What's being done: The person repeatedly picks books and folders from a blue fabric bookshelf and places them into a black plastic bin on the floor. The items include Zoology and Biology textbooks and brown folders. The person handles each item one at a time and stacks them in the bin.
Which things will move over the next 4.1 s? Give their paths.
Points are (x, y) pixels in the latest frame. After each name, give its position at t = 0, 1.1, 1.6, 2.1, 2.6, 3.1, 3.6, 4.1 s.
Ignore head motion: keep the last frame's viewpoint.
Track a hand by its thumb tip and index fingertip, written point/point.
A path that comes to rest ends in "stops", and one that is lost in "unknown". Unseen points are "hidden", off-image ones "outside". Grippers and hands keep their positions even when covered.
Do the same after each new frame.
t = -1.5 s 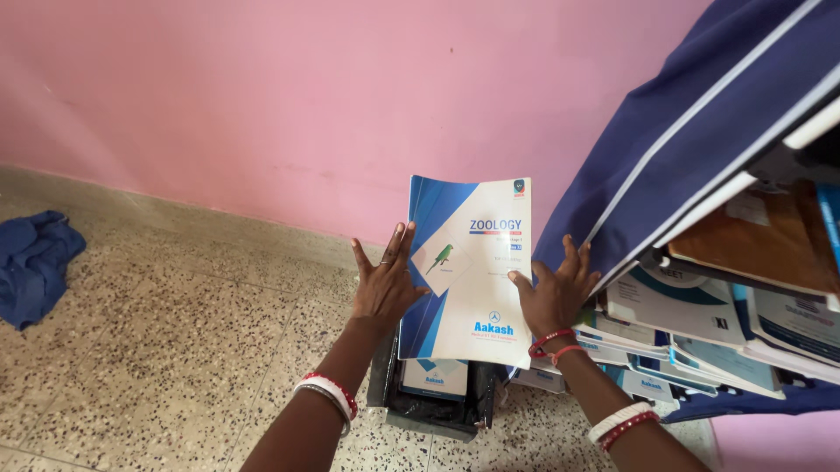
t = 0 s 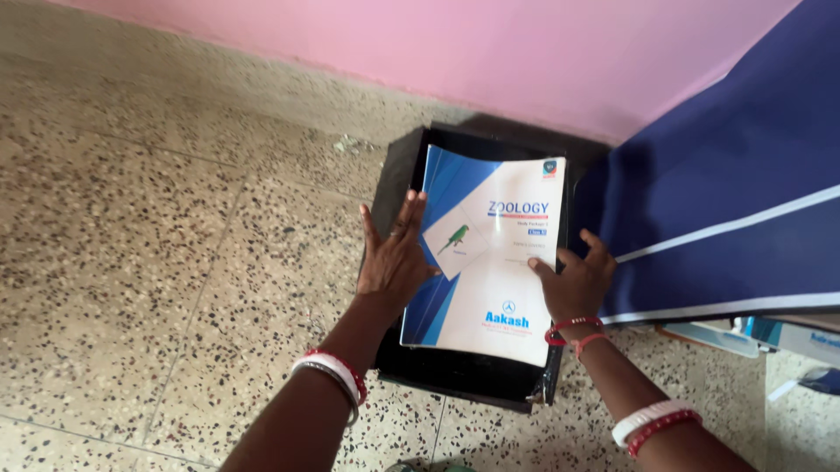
blue and white Zoology textbook: (483, 254) (464, 274) (446, 302) stops
left hand: (437, 278)/(410, 268) (429, 276)/(414, 274) (457, 299)/(447, 250) (493, 326)/(470, 251) (556, 386)/(505, 250) unknown
right hand: (530, 264)/(551, 257) (495, 281)/(523, 262) (502, 284)/(527, 255) (521, 309)/(554, 267) (596, 379)/(661, 298) unknown

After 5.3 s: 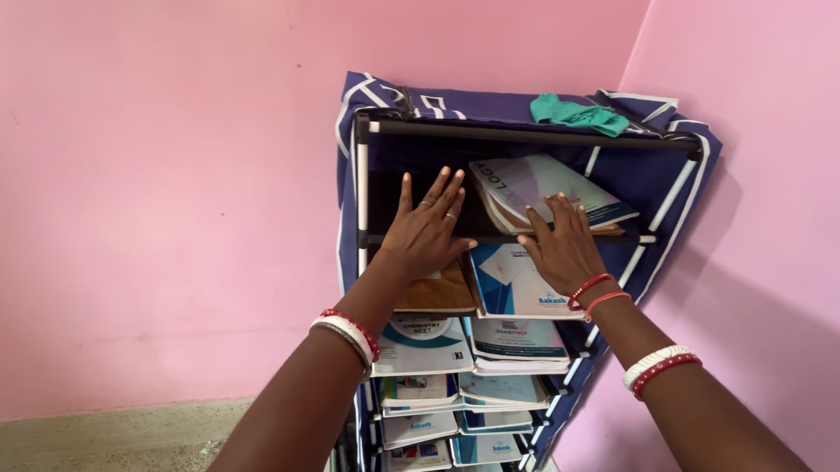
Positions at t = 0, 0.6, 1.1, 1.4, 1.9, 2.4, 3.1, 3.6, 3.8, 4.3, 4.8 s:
pastel SmartPrep Biology textbook: (549, 190) (549, 190) (549, 190) (549, 190) (549, 190) (547, 195) (544, 196) (543, 198) (541, 200) (541, 204) (538, 214)
left hand: (476, 244)/(459, 188) (492, 219)/(483, 175) (494, 216)/(482, 182) (514, 215)/(501, 184) (528, 216)/(507, 195) (538, 217)/(513, 202) (543, 220)/(515, 199) (530, 202)/(496, 186) (521, 194)/(488, 187) (510, 198)/(480, 220) (501, 210)/(476, 218)
right hand: (521, 239)/(531, 208) (544, 227)/(557, 204) (544, 229)/(554, 217) (555, 220)/(563, 212) (576, 211)/(583, 206) (581, 216)/(588, 204) (574, 222)/(597, 202) (566, 230)/(593, 214) (574, 227)/(592, 224) stops

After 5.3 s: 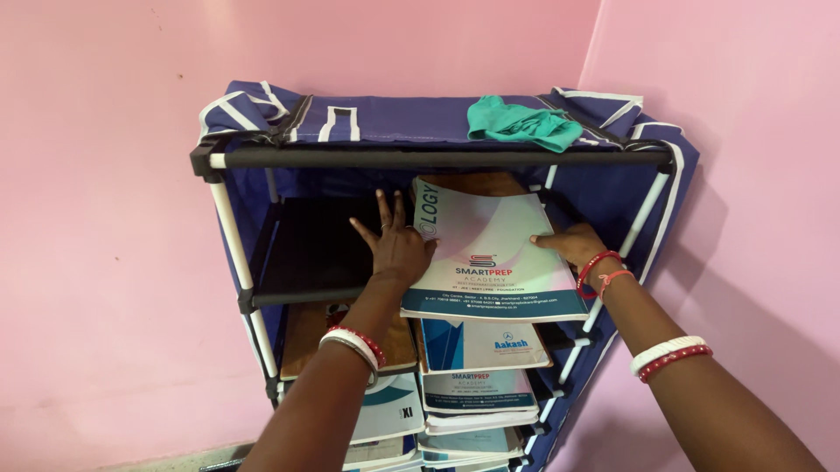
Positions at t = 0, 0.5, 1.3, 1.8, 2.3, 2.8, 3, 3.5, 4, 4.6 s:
pastel SmartPrep Biology textbook: (487, 246) (479, 262) (453, 279) (431, 306) (411, 339) (373, 372) (349, 381) (279, 399) (225, 406) (171, 399)
left hand: (436, 245)/(415, 252) (425, 252)/(398, 249) (387, 276)/(363, 277) (356, 319)/(330, 315) (338, 369)/(315, 364) (300, 411)/(269, 414) (268, 426)/(242, 431) (192, 458)/(157, 461) (136, 462)/outside (100, 438)/(67, 455)
right hand: (532, 241)/(546, 245) (524, 240)/(536, 241) (504, 265)/(530, 267) (485, 295)/(519, 295) (464, 320)/(497, 309) (426, 350)/(462, 339) (402, 358)/(441, 341) (335, 371)/(372, 352) (279, 377)/(318, 363) (217, 377)/(255, 375)

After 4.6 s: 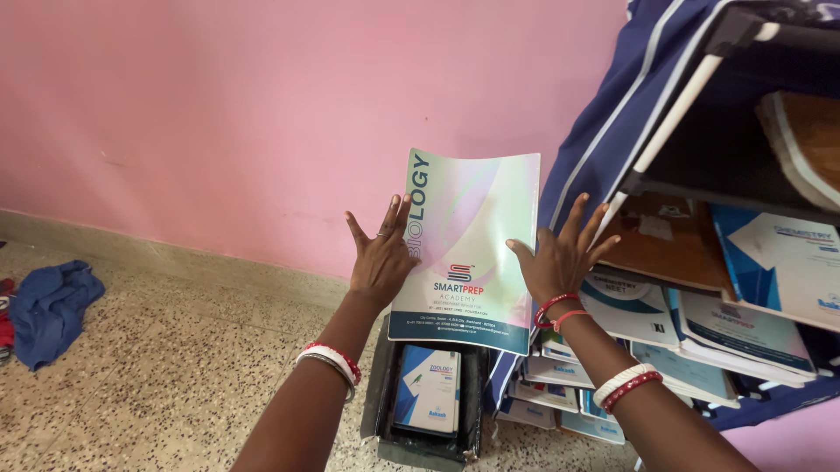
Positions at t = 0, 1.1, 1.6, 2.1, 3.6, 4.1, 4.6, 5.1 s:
pastel SmartPrep Biology textbook: (469, 249) (447, 306) (451, 329) (452, 344) (450, 388) stops
left hand: (420, 260)/(398, 264) (408, 315)/(393, 314) (416, 336)/(405, 339) (419, 345)/(414, 348) (438, 362)/(433, 331) (445, 345)/(436, 302) (468, 321)/(452, 266) (521, 273)/(510, 203)
right hand: (508, 244)/(536, 254) (476, 301)/(498, 305) (475, 326)/(494, 327) (470, 338)/(486, 338) (456, 342)/(467, 326) (462, 318)/(475, 295) (497, 288)/(511, 259) (569, 234)/(587, 200)

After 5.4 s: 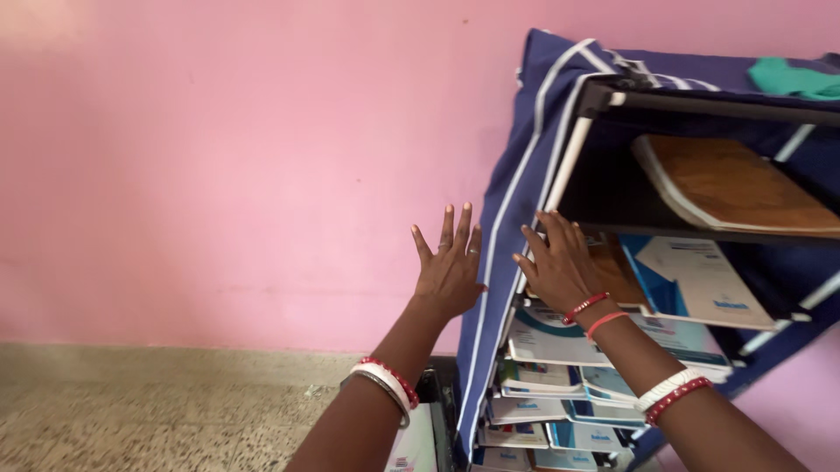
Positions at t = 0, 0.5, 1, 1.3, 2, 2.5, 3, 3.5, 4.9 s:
orange-brown covered book with flower pattern: (735, 184) (735, 184) (735, 184) (735, 184) (735, 184) (735, 184) outside outside outside
left hand: (486, 291)/(474, 228) (553, 283)/(554, 206) (628, 268)/(627, 190) (649, 267)/(644, 194) (654, 235)/(654, 172) (689, 219)/(677, 173) (707, 205)/(671, 192) (733, 218)/(668, 203) (699, 193)/(640, 192)
right hand: (517, 258)/(527, 230) (602, 257)/(621, 224) (703, 245)/(722, 211) (728, 251)/(746, 219) (743, 236)/(765, 211) (745, 221)/(758, 198) (755, 213)/(767, 196) (756, 218)/(778, 233) (790, 232)/(785, 237)

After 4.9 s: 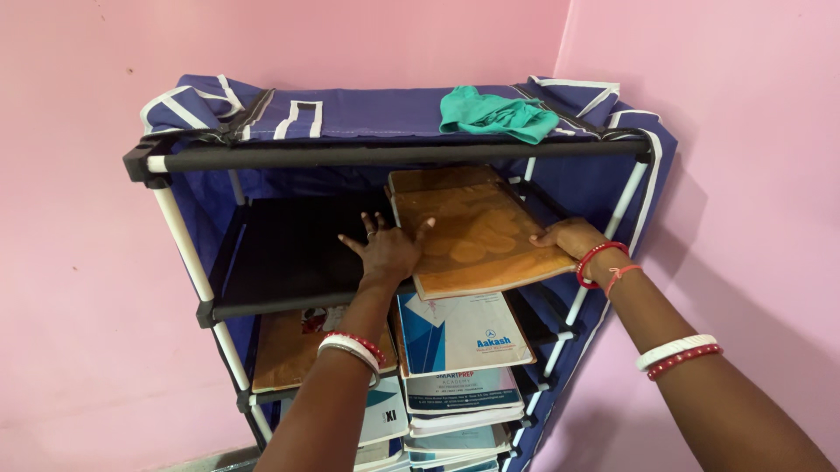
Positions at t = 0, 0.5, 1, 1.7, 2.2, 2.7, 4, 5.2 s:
orange-brown covered book with flower pattern: (478, 236) (473, 241) (459, 252) (442, 260) (417, 270) (400, 299) (292, 418) (151, 465)
left hand: (431, 220)/(391, 225) (434, 248)/(401, 240) (415, 262)/(384, 267) (396, 273)/(372, 256) (368, 290)/(336, 290) (350, 324)/(316, 323) (232, 471)/outside outside
right hand: (534, 239)/(536, 242) (518, 236)/(537, 240) (498, 241)/(506, 239) (487, 246)/(509, 250) (473, 255)/(501, 251) (468, 288)/(490, 283) (364, 371)/(389, 365) (230, 432)/(255, 422)

